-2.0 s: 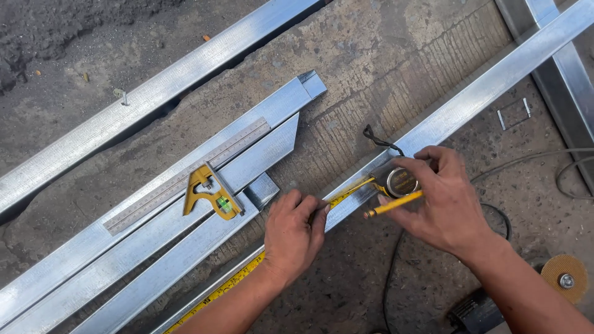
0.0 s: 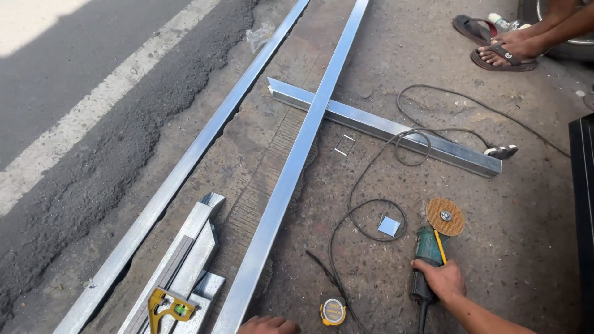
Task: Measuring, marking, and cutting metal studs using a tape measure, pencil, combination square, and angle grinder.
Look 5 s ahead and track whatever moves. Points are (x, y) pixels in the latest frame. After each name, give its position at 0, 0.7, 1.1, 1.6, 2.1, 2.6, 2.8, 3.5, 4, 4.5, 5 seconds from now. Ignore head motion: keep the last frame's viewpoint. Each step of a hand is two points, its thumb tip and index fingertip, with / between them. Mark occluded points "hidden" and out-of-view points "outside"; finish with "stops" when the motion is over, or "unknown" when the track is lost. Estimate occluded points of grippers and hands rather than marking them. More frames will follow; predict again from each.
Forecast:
yellow pencil: (440, 246) (307, 255) (293, 324) outside (349, 240) (304, 253) (299, 249) (282, 266) (280, 268) (280, 272) (280, 264)
green and black angle grinder: (430, 252) (281, 269) (211, 303) (213, 324) outside outside outside outside outside outside outside
left hand: outside/(303, 326) (296, 248)/(295, 247) (226, 260)/(251, 265) (227, 278)/(251, 282) (216, 312)/(239, 313) (221, 313)/(247, 305) (227, 317)/(252, 304) (227, 318)/(251, 318) (230, 320)/(253, 324) stops
right hand: (414, 261)/(442, 269) (301, 296)/(298, 262) outside/(288, 317) outside (334, 243)/(339, 204) (302, 267)/(304, 256) (294, 267)/(292, 242) (287, 283)/(290, 269) (286, 284)/(287, 276) (285, 284)/(284, 279) (287, 275)/(287, 273)

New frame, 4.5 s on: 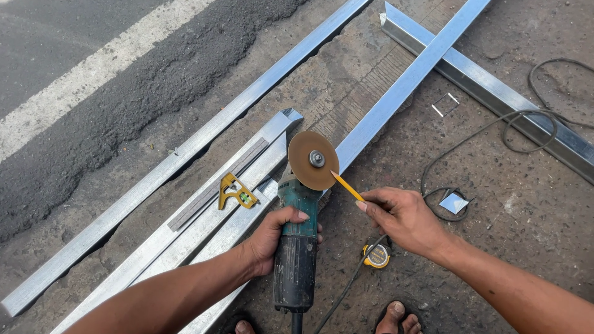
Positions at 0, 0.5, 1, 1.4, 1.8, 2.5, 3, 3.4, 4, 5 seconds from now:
right hand: (360, 207)/(357, 205) (364, 201)/(360, 201) (359, 205)/(364, 197) (359, 206)/(357, 200) (360, 206)/(353, 202) (360, 207)/(356, 193) (361, 207)/(351, 199) (360, 207)/(358, 191) (356, 212)/(353, 198) (357, 209)/(348, 200)

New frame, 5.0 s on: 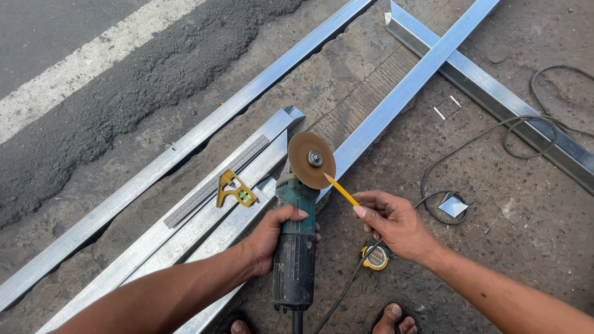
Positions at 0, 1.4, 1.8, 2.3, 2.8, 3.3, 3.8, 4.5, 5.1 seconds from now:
yellow pencil: (352, 199) (351, 208) (383, 224) (433, 222) (481, 199) (534, 242) (527, 250) (488, 222) (377, 210)
green and black angle grinder: (297, 220) (298, 219) (323, 186) (385, 166) (454, 191) (516, 225) (506, 226) stops
long galvanized metal tube: (370, 127) (370, 127) (370, 127) (370, 127) (370, 127) (380, 120) (369, 126) (362, 127) (365, 124)
left hand: (304, 214)/(314, 223) (306, 214)/(315, 222) (331, 178)/(349, 187) (395, 148)/(410, 164) (474, 184)/(467, 186) (325, 229)/(319, 209) (278, 255)/(267, 228) (274, 256)/(262, 222) (246, 196)/(214, 173)
right hand: (359, 211)/(350, 201) (358, 213)/(346, 206) (359, 264)/(370, 237) (404, 244)/(417, 204) (448, 227)/(451, 216) (495, 238)/(508, 246) (482, 236)/(508, 254) (462, 228)/(475, 230) (375, 220)/(376, 212)

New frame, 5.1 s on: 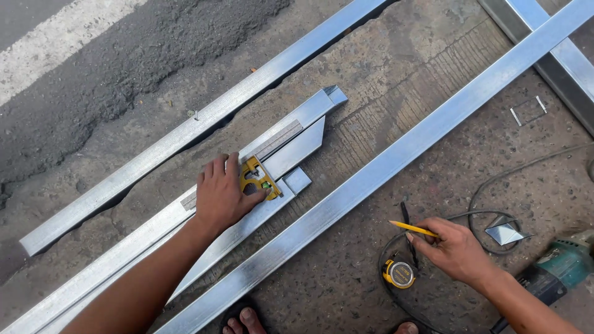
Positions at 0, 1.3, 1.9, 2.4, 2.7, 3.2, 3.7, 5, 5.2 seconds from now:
yellow pencil: (416, 229) (428, 171) (426, 178) (386, 204) (378, 205) (411, 96) (413, 96) (409, 95) (409, 94)
yellow combination square: (252, 173) (355, 152) (364, 155) (328, 183) (324, 186) (323, 187) (326, 187) (319, 187) (319, 186)
long galvanized metal tube: (418, 141) (418, 141) (432, 134) (442, 114) stops
left hand: (271, 192)/(237, 159) (332, 173)/(335, 154) (323, 245)/(313, 204) (338, 239)/(323, 198) (337, 232)/(342, 194) (340, 232)/(343, 195) (339, 224)/(344, 195) (334, 231)/(341, 194) (334, 230)/(341, 194)
right hand: (412, 241)/(414, 230) (411, 182)/(397, 183) (411, 196)/(402, 185) (377, 216)/(368, 216) (370, 216)/(360, 218) (414, 114)/(404, 117) (409, 113)/(403, 117) (404, 112)/(397, 115) (404, 110)/(398, 114)

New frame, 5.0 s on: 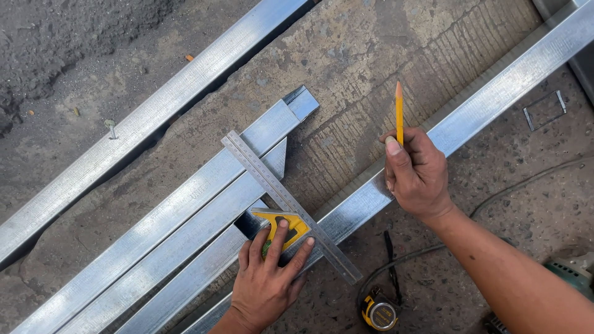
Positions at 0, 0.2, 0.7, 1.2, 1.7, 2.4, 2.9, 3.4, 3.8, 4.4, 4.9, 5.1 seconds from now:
yellow pencil: (399, 119) (399, 117) (399, 117) (392, 112) (457, 223) (418, 254) (411, 247) (415, 246) (396, 257) (388, 260) (407, 267) (406, 259)
right hand: (392, 145)/(382, 143) (392, 143)/(383, 142) (392, 145)/(381, 142) (396, 143)/(387, 117) (420, 217)/(413, 212) (374, 244)/(361, 234) (363, 239)/(354, 232) (360, 242)/(357, 239) (351, 246)/(340, 237) (348, 248)/(337, 241) (366, 262)/(361, 268) (360, 252)/(349, 247)

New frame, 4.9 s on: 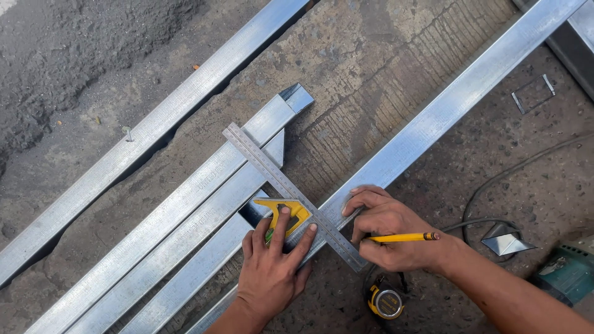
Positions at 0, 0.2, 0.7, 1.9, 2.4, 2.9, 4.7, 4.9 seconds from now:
yellow pencil: (401, 238) (399, 229) (394, 236) (376, 231) (373, 238) (437, 276) hidden hidden
yellow combination square: (288, 209) (288, 208) (287, 208) (286, 208) (286, 207) (278, 216) hidden hidden
long galvanized metal tube: (420, 133) (420, 133) (420, 133) (420, 133) (420, 133) (420, 133) (281, 286) (305, 251)
left hand: (310, 265)/(313, 227) (309, 265)/(312, 227) (309, 265)/(312, 226) (307, 264)/(311, 226) (307, 264)/(310, 226) (286, 246)/(290, 222) outside outside
right hand: (362, 236)/(357, 242) (356, 226)/(344, 222) (353, 228)/(342, 228) (339, 224)/(329, 216) (337, 230)/(327, 221) (398, 264)/(385, 265) unknown

